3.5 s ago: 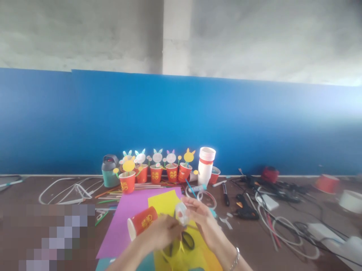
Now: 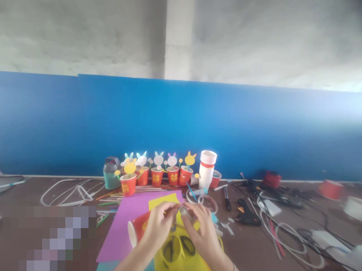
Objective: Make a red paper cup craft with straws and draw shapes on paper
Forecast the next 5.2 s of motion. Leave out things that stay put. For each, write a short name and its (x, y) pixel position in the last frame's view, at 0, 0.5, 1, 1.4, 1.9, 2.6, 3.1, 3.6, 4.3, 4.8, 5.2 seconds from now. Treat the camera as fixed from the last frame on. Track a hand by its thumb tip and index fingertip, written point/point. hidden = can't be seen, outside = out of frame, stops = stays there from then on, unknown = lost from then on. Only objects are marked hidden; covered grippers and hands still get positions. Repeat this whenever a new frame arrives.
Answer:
clear tape roll: (183, 212) (182, 214) (182, 215) (182, 214) (182, 213) (173, 201) (171, 199) (169, 196) (169, 195) (168, 195) (168, 203)
black-handled scissors: (177, 242) (177, 242) (177, 242) (177, 242) (177, 242) (177, 242) (174, 233) (179, 218) (181, 212) (180, 212) (183, 206)
blue and white straws: hidden (169, 218) (166, 237) (167, 236) (167, 236) (160, 228) (160, 226) (160, 226) (160, 226) (159, 226) (149, 226)
left hand: (179, 206)/(182, 206) (182, 207)/(182, 214) (179, 208)/(176, 215) (180, 206)/(176, 214) (181, 209)/(178, 215) (168, 199)/(166, 200) (166, 198)/(164, 199) (165, 196)/(161, 197) (164, 197)/(162, 196) (162, 196)/(161, 196) (167, 196)/(164, 198)
right hand: (184, 215)/(182, 206) (181, 218)/(179, 212) (179, 222)/(178, 211) (181, 218)/(180, 210) (182, 218)/(180, 209) (189, 236)/(185, 238) (189, 235)/(183, 232) (185, 213)/(183, 213) (185, 212)/(183, 210) (187, 211)/(182, 205) (193, 206)/(185, 200)

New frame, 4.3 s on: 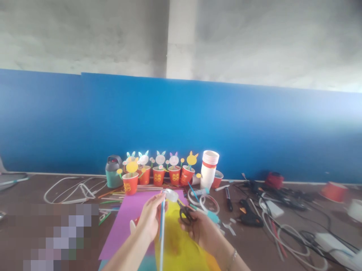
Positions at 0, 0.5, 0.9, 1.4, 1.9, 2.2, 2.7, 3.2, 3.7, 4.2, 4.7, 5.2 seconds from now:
clear tape roll: (171, 195) (170, 195) (171, 202) (170, 222) (170, 230) (170, 230) (170, 232) (170, 231) (168, 230) (168, 228) (169, 228) (170, 230)
black-handled scissors: (184, 212) (183, 212) (186, 206) (188, 208) (184, 225) (186, 228) (186, 224) (191, 222) (189, 224) (193, 221) (191, 227) (185, 225)
blue and white straws: (162, 225) (161, 225) (151, 225) (123, 224) (125, 224) (125, 224) (125, 223) (126, 222) (126, 219) (129, 214) (129, 215) (133, 208)
left hand: (167, 196)/(164, 196) (164, 195)/(163, 195) (169, 195)/(166, 198) (167, 209)/(169, 209) (170, 216)/(172, 220) (170, 217)/(173, 219) (169, 217)/(172, 219) (169, 219)/(173, 220) (165, 216)/(173, 217) (165, 215)/(171, 218) (166, 216)/(174, 218) (168, 217)/(176, 222)
right hand: (187, 212)/(185, 210) (189, 211)/(184, 205) (195, 206)/(187, 200) (196, 210)/(190, 208) (191, 215)/(186, 219) (190, 231)/(188, 221) (200, 236)/(192, 230) (205, 230)/(197, 223) (200, 234)/(191, 227) (202, 232)/(189, 217) (204, 237)/(192, 226) (194, 233)/(183, 223)

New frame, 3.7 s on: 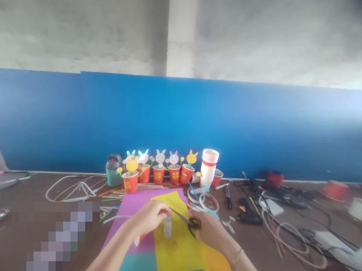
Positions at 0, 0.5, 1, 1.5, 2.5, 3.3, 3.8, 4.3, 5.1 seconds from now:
clear tape roll: (167, 227) (167, 225) (168, 225) (169, 227) (170, 222) (169, 223) (168, 213) (173, 210) (173, 210)
black-handled scissors: (188, 221) (192, 218) (190, 224) (184, 223) (187, 221) (187, 222) (188, 216) (195, 209) (191, 218)
blue and white straws: (126, 217) (129, 211) (129, 212) (133, 206) (133, 208) (133, 207) (126, 219) (122, 225) (168, 207)
left hand: (165, 214)/(172, 215) (165, 213)/(171, 215) (166, 213)/(173, 215) (167, 215)/(176, 219) (166, 211)/(174, 214) (167, 211)/(174, 214) (168, 203)/(172, 202) (166, 195)/(170, 193) (177, 202)/(180, 219)
right hand: (199, 232)/(191, 225) (201, 229)/(188, 214) (203, 234)/(191, 224) (193, 231)/(182, 221) (199, 230)/(187, 222) (199, 230)/(189, 226) (197, 227)/(188, 219) (196, 214)/(192, 204) (195, 225)/(193, 216)

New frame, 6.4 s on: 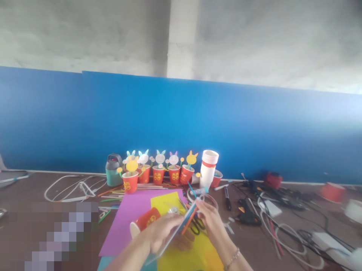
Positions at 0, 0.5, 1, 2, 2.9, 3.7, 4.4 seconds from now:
black-handled scissors: (196, 225) (196, 225) (196, 225) (192, 221) (187, 218) (182, 217) (186, 213)
blue and white straws: (182, 224) (185, 222) (183, 226) (177, 220) (169, 215) (175, 215) (177, 217)
orange straw: (188, 222) (189, 222) (186, 228) (173, 224) hidden hidden hidden
left hand: (187, 216)/(190, 226) (187, 214)/(188, 224) (187, 217)/(186, 224) (181, 208)/(178, 213) (174, 201)/(171, 203) (177, 208)/(177, 210) (181, 210)/(179, 214)
right hand: (194, 200)/(196, 210) (191, 204)/(190, 210) (184, 211)/(183, 218) (192, 213)/(189, 215) (189, 212)/(183, 215) (184, 211)/(179, 219) (188, 209)/(184, 215)

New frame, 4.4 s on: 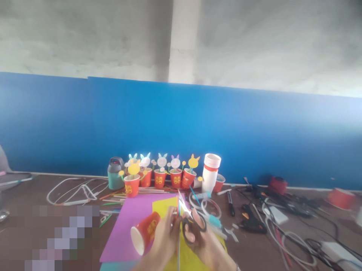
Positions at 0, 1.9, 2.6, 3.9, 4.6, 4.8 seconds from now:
black-handled scissors: (188, 218) (194, 234) stops
blue and white straws: (179, 223) (189, 233) (202, 236) (184, 230) (181, 233) (181, 233)
orange straw: hidden (186, 221) (187, 212) (187, 219) (188, 239) (192, 239)
left hand: (183, 215)/(181, 219) (191, 224)/(185, 227) (184, 215)/(183, 225) (185, 212)/(187, 216) (190, 215)/(190, 219) (189, 214)/(190, 218)

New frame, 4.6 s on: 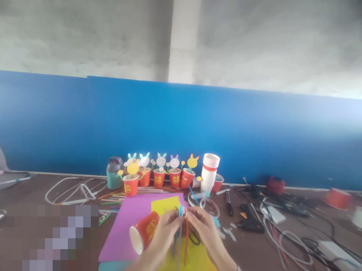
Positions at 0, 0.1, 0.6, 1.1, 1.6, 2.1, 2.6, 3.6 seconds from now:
blue and white straws: (179, 232) (180, 232) (182, 220) (175, 224) (171, 225) (169, 227) stops
orange straw: (187, 238) (190, 238) (195, 234) (189, 235) (183, 237) (180, 230) stops
left hand: (189, 215)/(189, 219) (188, 213)/(188, 217) (189, 218)/(185, 223) (192, 219)/(187, 227) (189, 219)/(181, 223) (184, 212)/(179, 216) stops
right hand: (186, 212)/(185, 215) (187, 213)/(186, 215) (186, 213)/(192, 225) unknown

